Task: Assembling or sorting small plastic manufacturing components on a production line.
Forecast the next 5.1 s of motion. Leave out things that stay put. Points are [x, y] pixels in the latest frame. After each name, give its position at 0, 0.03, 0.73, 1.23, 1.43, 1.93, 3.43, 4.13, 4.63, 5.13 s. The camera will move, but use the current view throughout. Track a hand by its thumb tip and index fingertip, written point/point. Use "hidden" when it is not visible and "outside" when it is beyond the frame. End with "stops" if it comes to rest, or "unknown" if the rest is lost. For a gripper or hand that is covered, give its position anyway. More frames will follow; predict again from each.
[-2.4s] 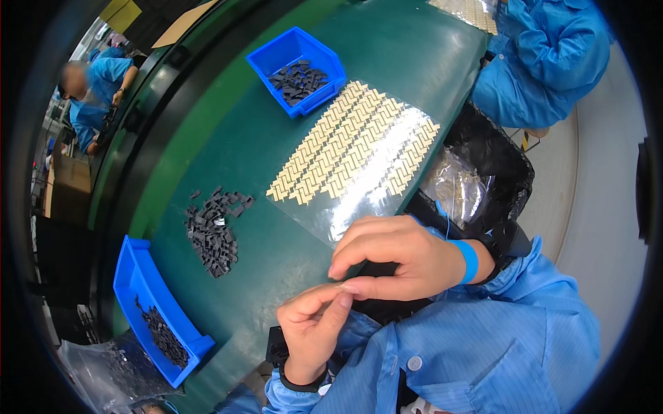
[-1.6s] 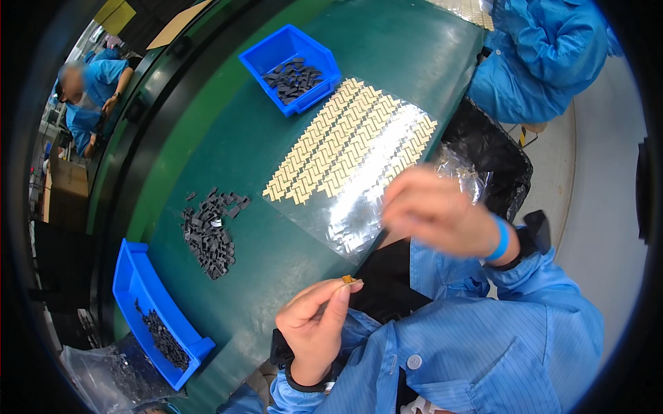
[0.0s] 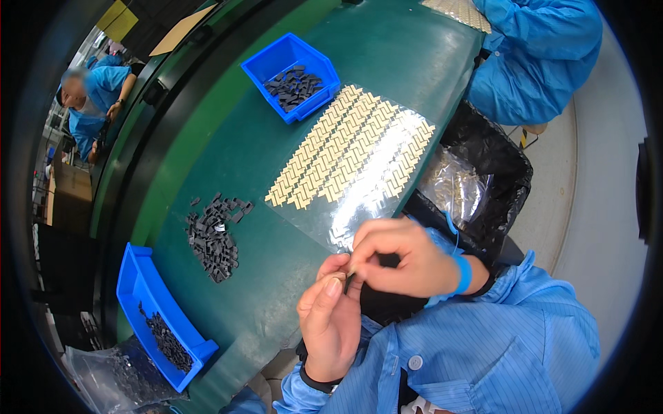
small black adhesive strip with tan backing: [346, 279] [344, 282] [346, 247] [347, 223] [345, 227] [354, 237] [318, 306] [331, 279] [324, 277] [322, 278]
left hand: [327, 285]/[343, 274] [323, 285]/[341, 275] [335, 312]/[347, 314] [264, 261]/[247, 248] [208, 250]/[200, 244] [235, 256]/[229, 244] [330, 306]/[322, 277] [322, 300]/[315, 275] [325, 299]/[313, 282] [327, 298]/[316, 283]
right hand: [363, 267]/[362, 263] [367, 261]/[367, 256] [350, 297]/[352, 288] [361, 223]/[363, 223] [360, 229]/[362, 227] [365, 236]/[369, 236] [344, 304]/[327, 295] [340, 293]/[328, 269] [337, 285]/[334, 280] [336, 284]/[336, 282]

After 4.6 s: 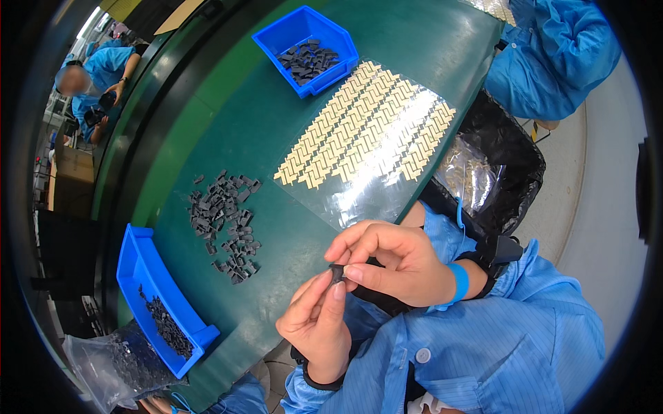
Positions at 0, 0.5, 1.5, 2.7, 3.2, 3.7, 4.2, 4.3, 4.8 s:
small black adhesive strip with tan backing: [337, 267] [335, 268] [335, 274] [341, 285] [219, 327] hidden hidden hidden hidden
small dark gray plastic piece: [337, 275] [338, 275] [334, 279] [341, 287] [219, 327] hidden hidden hidden hidden
left hand: [337, 291]/[324, 272] [339, 289]/[328, 273] [330, 292]/[319, 280] [333, 294]/[335, 274] [224, 335]/[210, 320] [242, 264]/[209, 227] [315, 199]/[282, 151] stops
right hand: [351, 277]/[348, 271] [349, 275]/[349, 273] [345, 278]/[348, 271] [346, 285]/[354, 281] [365, 268]/[377, 248] [356, 182]/[360, 176] [325, 192]/[315, 175] [322, 189]/[312, 175] [318, 184]/[312, 176]

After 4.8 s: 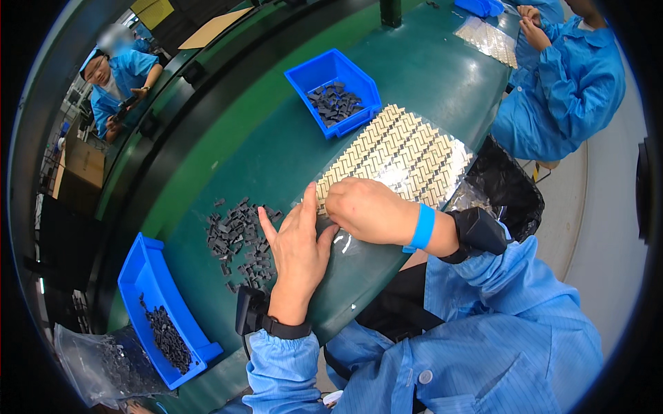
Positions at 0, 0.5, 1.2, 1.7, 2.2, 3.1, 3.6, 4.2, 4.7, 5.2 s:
small black adhesive strip with tan backing: hidden hidden [382, 324] [383, 310] [393, 298] [382, 294] [365, 296] [377, 294] [377, 303] [383, 300]
left hand: [330, 231]/[310, 184] [337, 237]/[310, 186] [371, 337]/[385, 329] [383, 317]/[386, 307] [389, 306]/[396, 298] [382, 305]/[382, 295] [365, 300]/[364, 293] [364, 302]/[371, 292] [372, 307]/[374, 301] [370, 308]/[381, 304]
right hand: [337, 217]/[332, 210] [371, 192]/[371, 187] [408, 327]/[404, 316] [398, 315]/[400, 304] [509, 192]/[508, 188] [399, 297]/[394, 291] [394, 298]/[392, 294] [389, 295]/[389, 295] [388, 315]/[385, 304] [408, 291]/[405, 289]

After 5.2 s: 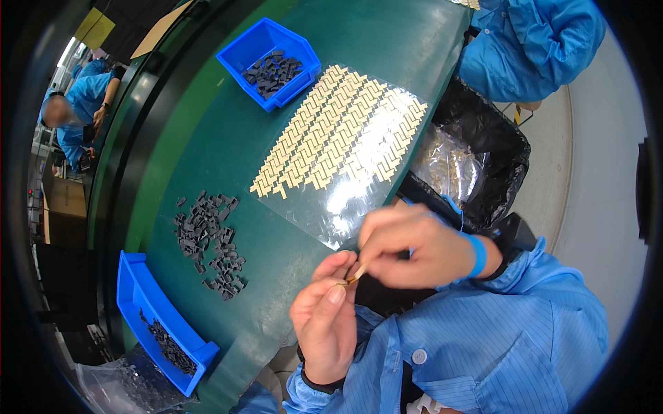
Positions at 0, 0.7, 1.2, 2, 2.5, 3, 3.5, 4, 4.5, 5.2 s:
small black adhesive strip with tan backing: [348, 282] [353, 320] [358, 312] [333, 247] [320, 315] [334, 309] [334, 262] [321, 267] [320, 269] [322, 272]
small dark gray plastic piece: hidden hidden hidden [219, 281] [311, 323] [328, 281] [309, 277] [318, 278] [321, 280] [323, 282]
left hand: [334, 292]/[347, 286] [346, 331]/[351, 329] [352, 327]/[363, 325] [224, 289]/[216, 282] [299, 334]/[308, 313] [319, 287]/[323, 261] [300, 290]/[294, 268] [322, 292]/[308, 268] [329, 292]/[311, 272] [328, 293]/[313, 274]
right hand: [376, 267]/[372, 266] [370, 299]/[365, 297] [365, 314]/[369, 306] [346, 250]/[349, 248] [333, 321]/[320, 305] [351, 296]/[338, 305] [345, 275]/[344, 261] [335, 279]/[334, 273] [335, 285]/[335, 276] [334, 285]/[341, 279]

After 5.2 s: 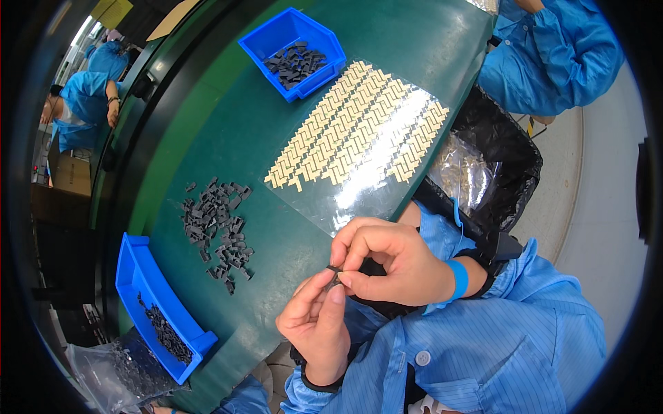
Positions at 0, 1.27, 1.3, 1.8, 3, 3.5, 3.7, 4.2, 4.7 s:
small black adhesive strip with tan backing: [335, 269] [336, 293] [335, 294] hidden hidden hidden hidden hidden hidden
small dark gray plastic piece: [335, 279] [336, 293] [335, 294] hidden hidden hidden hidden hidden hidden
left hand: [338, 291]/[325, 270] [341, 298]/[324, 269] [338, 299]/[325, 271] [262, 331]/[259, 307] [297, 191]/[273, 151] [296, 196]/[269, 155] [290, 192]/[260, 152] [336, 295]/[341, 271] [351, 296]/[350, 284]
right hand: [346, 283]/[354, 277] [342, 296]/[350, 291] [342, 297]/[349, 291] [355, 294]/[365, 267] [304, 186]/[294, 173] [296, 154]/[298, 149] [322, 155]/[329, 149] [351, 289]/[347, 283] [365, 294]/[365, 285]

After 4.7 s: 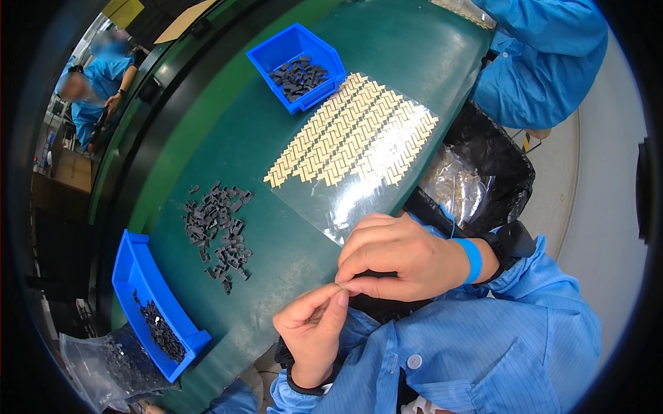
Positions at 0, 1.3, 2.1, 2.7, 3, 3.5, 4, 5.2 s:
small black adhesive strip with tan backing: [340, 286] [334, 281] [330, 276] [346, 299] [354, 310] [362, 309] [335, 230] [340, 283]
small dark gray plastic piece: hidden hidden hidden hidden hidden hidden [245, 287] [349, 291]
left hand: [343, 295]/[342, 283] [326, 289]/[325, 278] [319, 288]/[329, 277] [329, 306]/[335, 300] [342, 320]/[352, 314] [353, 323]/[363, 313] [252, 281]/[239, 280] [341, 304]/[336, 262]
right hand: [355, 290]/[355, 281] [354, 278]/[346, 276] [367, 268]/[361, 261] [442, 176]/[442, 172] [359, 299]/[358, 293] [367, 307]/[370, 299] [346, 234]/[351, 234] [358, 299]/[338, 276]

